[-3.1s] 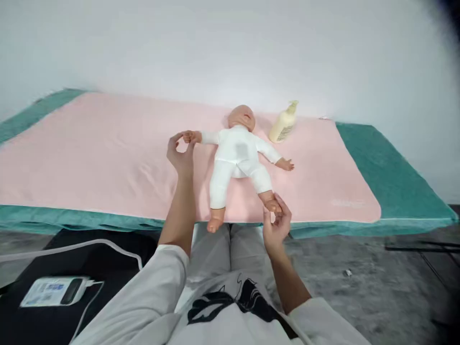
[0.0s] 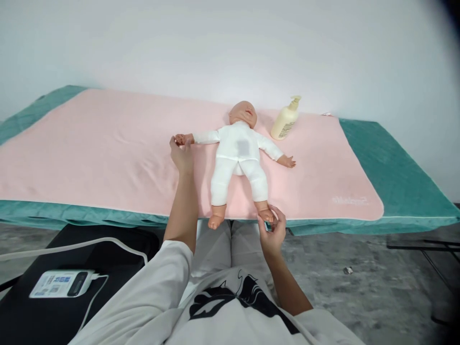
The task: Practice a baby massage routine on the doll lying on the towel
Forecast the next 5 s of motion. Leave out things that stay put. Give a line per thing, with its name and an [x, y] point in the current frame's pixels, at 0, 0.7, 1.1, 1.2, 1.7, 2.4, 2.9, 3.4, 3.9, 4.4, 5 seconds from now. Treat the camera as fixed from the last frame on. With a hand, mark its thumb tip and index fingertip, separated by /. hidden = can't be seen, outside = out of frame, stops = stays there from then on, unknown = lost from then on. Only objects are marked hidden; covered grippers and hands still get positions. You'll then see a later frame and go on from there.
left hand: [188, 138]/[177, 133] [235, 146]/[235, 139] [237, 150]/[239, 147] [237, 150]/[240, 148] [230, 147]/[231, 141] [189, 137]/[181, 131] [194, 142]/[179, 142] [192, 136]/[179, 127] [228, 144]/[224, 137] [232, 149]/[235, 146] [225, 144]/[224, 138]
right hand: [259, 217]/[272, 207] [268, 187]/[283, 180] [261, 178]/[275, 173] [261, 178]/[274, 173] [266, 188]/[279, 182] [257, 217]/[264, 207] [255, 219]/[261, 209] [262, 216]/[272, 205] [263, 194]/[271, 184] [259, 178]/[267, 166] [261, 183]/[269, 171]

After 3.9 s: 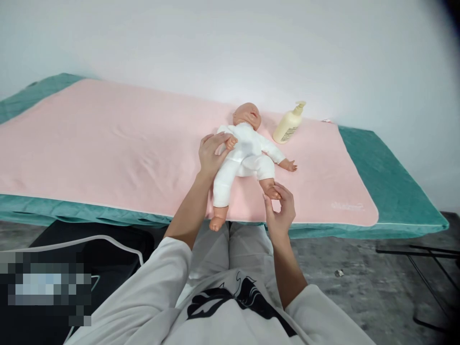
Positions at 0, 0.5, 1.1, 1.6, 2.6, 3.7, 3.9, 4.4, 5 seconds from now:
left hand: [232, 145]/[228, 138] [236, 151]/[239, 148] [229, 145]/[228, 138] [197, 136]/[188, 128] [194, 140]/[179, 135] [233, 152]/[236, 145] [233, 152]/[236, 145] [220, 143]/[214, 129] [189, 138]/[186, 139]
right hand: [266, 197]/[274, 187] [263, 181]/[271, 169] [265, 186]/[273, 175] [262, 208]/[273, 194] [259, 220]/[268, 207] [265, 182]/[276, 167] [264, 182]/[276, 167] [265, 201]/[278, 184] [257, 220]/[267, 206]

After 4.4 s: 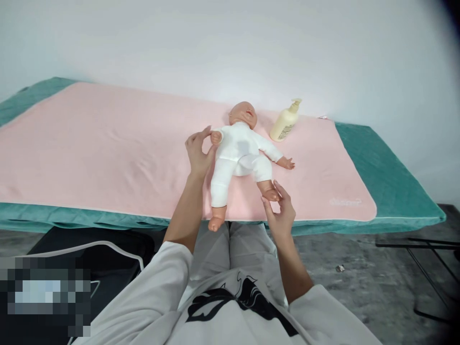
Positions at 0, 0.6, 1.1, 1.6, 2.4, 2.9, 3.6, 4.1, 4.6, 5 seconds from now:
left hand: [217, 143]/[210, 130] [186, 139]/[183, 140] [184, 142]/[178, 144] [188, 138]/[178, 134] [231, 148]/[231, 141] [230, 149]/[230, 142] [199, 134]/[196, 128] [186, 137]/[173, 142] [190, 136]/[177, 127] [222, 139]/[215, 129]
right hand: [264, 199]/[277, 183] [257, 219]/[266, 205] [256, 219]/[266, 205] [260, 218]/[271, 205] [266, 182]/[277, 170] [264, 179]/[275, 167] [262, 217]/[270, 204] [259, 221]/[266, 209] [263, 219]/[272, 207] [268, 199]/[279, 187]

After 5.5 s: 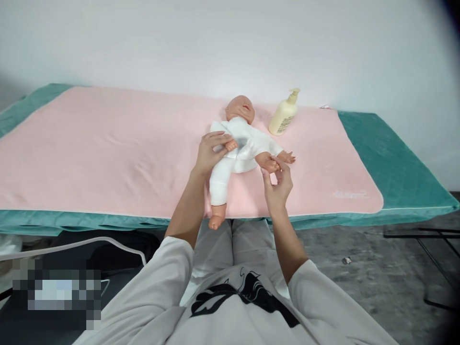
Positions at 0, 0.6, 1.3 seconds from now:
left hand: [232, 146]/[232, 138] [216, 139]/[209, 129] [188, 135]/[172, 132]
right hand: [265, 171]/[273, 159] [268, 187]/[278, 173] [255, 217]/[262, 203]

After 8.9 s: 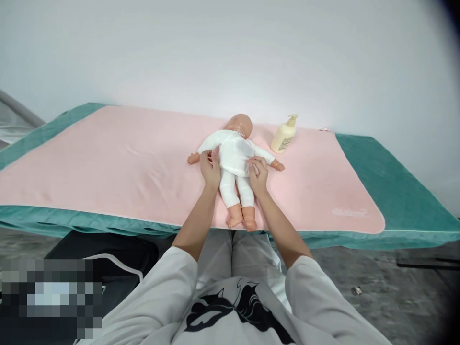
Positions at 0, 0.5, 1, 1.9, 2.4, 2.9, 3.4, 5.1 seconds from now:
left hand: [214, 152]/[216, 153] [244, 172]/[238, 169] [242, 170]/[239, 169] [238, 166]/[239, 165] [238, 167]/[239, 161] [237, 164]/[238, 161] [238, 155]/[238, 155] [238, 145]/[240, 142]
right hand: [251, 164]/[246, 163] [250, 166]/[246, 170] [249, 166]/[245, 171] [251, 164]/[246, 165] [251, 165]/[247, 160] [249, 159]/[243, 161] [254, 151]/[249, 150] [246, 147]/[241, 145]

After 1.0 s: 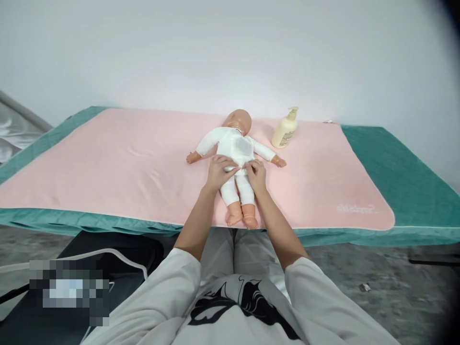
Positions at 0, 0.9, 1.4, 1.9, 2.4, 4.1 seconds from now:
left hand: [241, 168]/[238, 167] [237, 164]/[238, 163] [237, 165]/[238, 159] [236, 162]/[237, 159] [236, 152]/[236, 153] [237, 142]/[238, 139]
right hand: [248, 164]/[244, 169] [250, 162]/[245, 163] [249, 162]/[246, 158] [248, 157]/[242, 159] [253, 148]/[247, 147] [244, 144]/[239, 142]

